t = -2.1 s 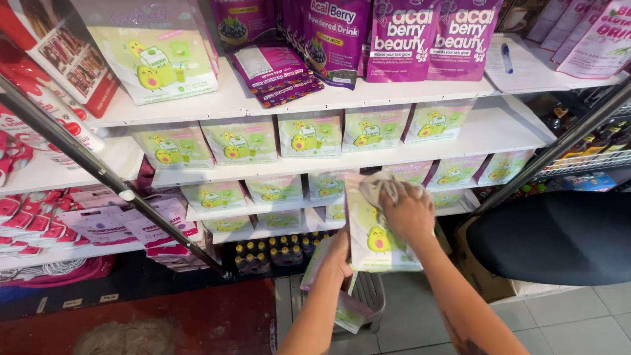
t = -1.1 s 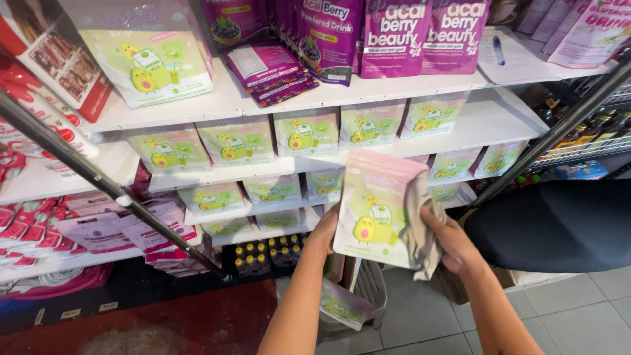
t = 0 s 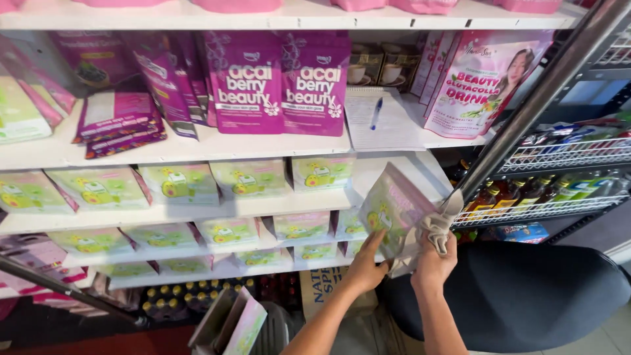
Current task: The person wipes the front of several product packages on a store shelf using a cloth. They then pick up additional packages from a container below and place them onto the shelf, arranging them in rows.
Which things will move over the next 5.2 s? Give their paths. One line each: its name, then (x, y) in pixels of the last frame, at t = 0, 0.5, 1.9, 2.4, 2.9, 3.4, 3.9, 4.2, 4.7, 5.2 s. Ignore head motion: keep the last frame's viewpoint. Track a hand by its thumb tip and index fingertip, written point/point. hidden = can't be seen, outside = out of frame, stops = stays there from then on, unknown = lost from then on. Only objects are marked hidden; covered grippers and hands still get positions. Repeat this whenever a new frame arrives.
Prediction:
beige cloth: (434, 229) (431, 199) (249, 304) (255, 314) (282, 286) (255, 217) (270, 236) (277, 257) (286, 239) (310, 238)
green and pink avocado milk pouch: (396, 212) (395, 185) (400, 174) stops
green and pink avocado milk pouch: (246, 323) (246, 323) (246, 323) (244, 326) (274, 280) (265, 239) (324, 266) (295, 270) (304, 270) (318, 272)
left hand: (389, 264)/(382, 228) (399, 240)/(393, 206) (219, 311)/(220, 290) (208, 333)/(212, 311) (246, 326)/(249, 286) (250, 251)/(262, 247) (270, 262)/(290, 263) (260, 261)/(281, 260) (266, 259)/(286, 260) (282, 258)/(298, 258)
right hand: (426, 231)/(436, 224) (427, 198)/(438, 189) (251, 306)/(260, 293) (248, 324)/(265, 317) (273, 267)/(287, 259) (248, 213)/(259, 198) (258, 250)/(268, 229) (272, 282)/(292, 251) (288, 250)/(309, 231) (302, 245)/(325, 229)

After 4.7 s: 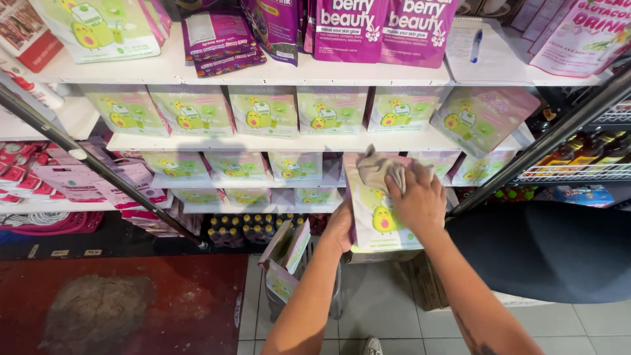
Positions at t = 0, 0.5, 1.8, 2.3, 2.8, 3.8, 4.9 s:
beige cloth: (383, 172) (403, 174) (365, 185) (409, 176) (477, 172) (504, 158) (338, 216)
green and pink avocado milk pouch: (383, 207) (397, 210) (389, 174) (377, 174) (466, 150) (490, 125) (485, 126)
left hand: (356, 191)/(371, 195) (371, 191)/(383, 194) (342, 194)/(362, 189) (357, 174)/(378, 174) (447, 173)/(450, 155) (488, 171)/(482, 143) (302, 227)/(301, 208)
right hand: (388, 181)/(404, 166) (396, 179)/(417, 166) (355, 228)/(351, 183) (398, 192)/(413, 176) (443, 181)/(465, 162) (482, 155)/(487, 152) (339, 228)/(345, 211)

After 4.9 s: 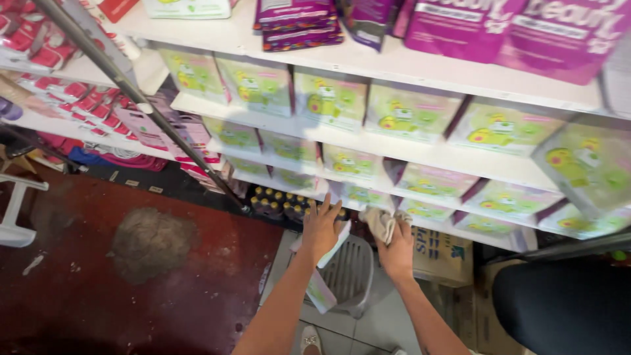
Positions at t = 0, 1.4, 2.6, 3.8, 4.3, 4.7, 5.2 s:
beige cloth: (380, 223) (439, 199) (477, 261) (438, 293) (482, 265) (448, 235) (422, 272)
green and pink avocado milk pouch: (335, 243) (402, 235) (452, 276) (453, 254) (452, 262) (473, 273) (467, 254)
left hand: (337, 223)/(341, 202) (365, 235)/(387, 215) (424, 248)/(435, 261) (416, 242)/(428, 252) (429, 237)/(442, 250) (428, 246)/(438, 253) (418, 233)/(430, 239)
right hand: (378, 236)/(389, 219) (453, 222)/(434, 196) (466, 275)/(483, 253) (435, 320)/(441, 280) (478, 255)/(501, 239) (438, 230)/(459, 216) (418, 284)/(442, 251)

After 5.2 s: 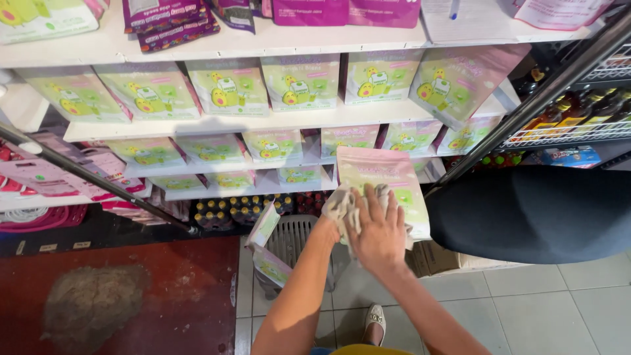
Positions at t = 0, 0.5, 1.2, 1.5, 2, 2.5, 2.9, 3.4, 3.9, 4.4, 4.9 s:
beige cloth: (347, 211) (456, 201) (367, 187) (452, 194) (475, 155) (482, 127) (487, 116) (482, 123) (435, 151) (284, 212) (256, 251)
green and pink avocado milk pouch: (385, 192) (399, 192) (414, 183) (403, 174) (442, 128) (456, 108) (454, 106) (454, 104) (459, 103) stops
left hand: (344, 187)/(355, 191) (362, 177)/(375, 181) (356, 176)/(372, 178) (381, 157)/(389, 156) (403, 102)/(397, 108) (426, 118)/(422, 84) (432, 118)/(420, 87) (425, 126)/(401, 99) (407, 161)/(413, 125) (253, 227)/(246, 208) (238, 250)/(236, 241)
right hand: (347, 221)/(357, 189) (447, 201)/(428, 201) (377, 202)/(384, 164) (453, 189)/(449, 184) (452, 159)/(464, 147) (464, 137)/(484, 130) (472, 130)/(486, 112) (460, 132)/(490, 120) (434, 169)/(451, 137) (291, 221)/(296, 201) (253, 267)/(265, 250)

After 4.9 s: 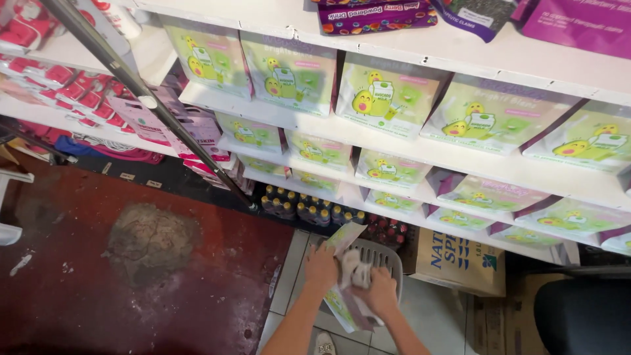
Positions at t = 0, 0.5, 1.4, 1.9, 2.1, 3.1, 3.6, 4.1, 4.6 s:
beige cloth: (355, 270) (364, 280) (417, 256) (498, 179) (511, 179) (542, 290) (580, 284) (569, 255) (554, 263)
green and pink avocado milk pouch: (343, 308) (360, 297) (401, 271) (474, 242) (490, 245) (573, 280) (505, 252) (532, 268) (588, 285)
left hand: (334, 261)/(332, 250) (347, 263)/(355, 250) (370, 245)/(382, 235) (426, 226)/(433, 227) (436, 224)/(451, 231) (500, 250)/(519, 253) (476, 243)/(486, 242) (496, 247)/(496, 249) (509, 249)/(505, 245)
right hand: (349, 288)/(364, 271) (378, 296)/(372, 282) (438, 270)/(427, 254) (505, 197)/(509, 180) (521, 198)/(537, 165) (528, 305)/(545, 266) (574, 281)/(602, 256) (577, 240)/(609, 221) (538, 246)/(581, 223)

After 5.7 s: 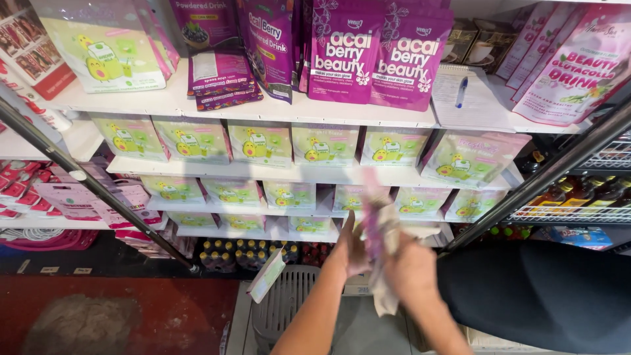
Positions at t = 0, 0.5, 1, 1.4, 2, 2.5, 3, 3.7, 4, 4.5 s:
beige cloth: (386, 254) (393, 227) (430, 264) (502, 207) (491, 172) (502, 168) (494, 161) (483, 190) (507, 163) (487, 155)
green and pink avocado milk pouch: (375, 225) (361, 238) (411, 229) (479, 191) (461, 166) (476, 161) (471, 158) (468, 154) (464, 172) (457, 155)
left hand: (350, 211)/(374, 220) (352, 218)/(373, 225) (400, 210)/(417, 215) (464, 203)/(438, 185) (444, 181)/(422, 158) (460, 188)/(445, 165) (453, 183)/(459, 159) (452, 189)/(450, 164) (450, 185)/(450, 169) (446, 172)/(443, 155)
right hand: (387, 247)/(392, 237) (390, 204)/(399, 207) (409, 289)/(439, 244) (490, 207)/(499, 199) (476, 168)/(484, 159) (522, 156)/(504, 143) (504, 141)/(484, 133) (501, 125)/(490, 119) (518, 148)/(514, 137) (475, 157)/(500, 146)

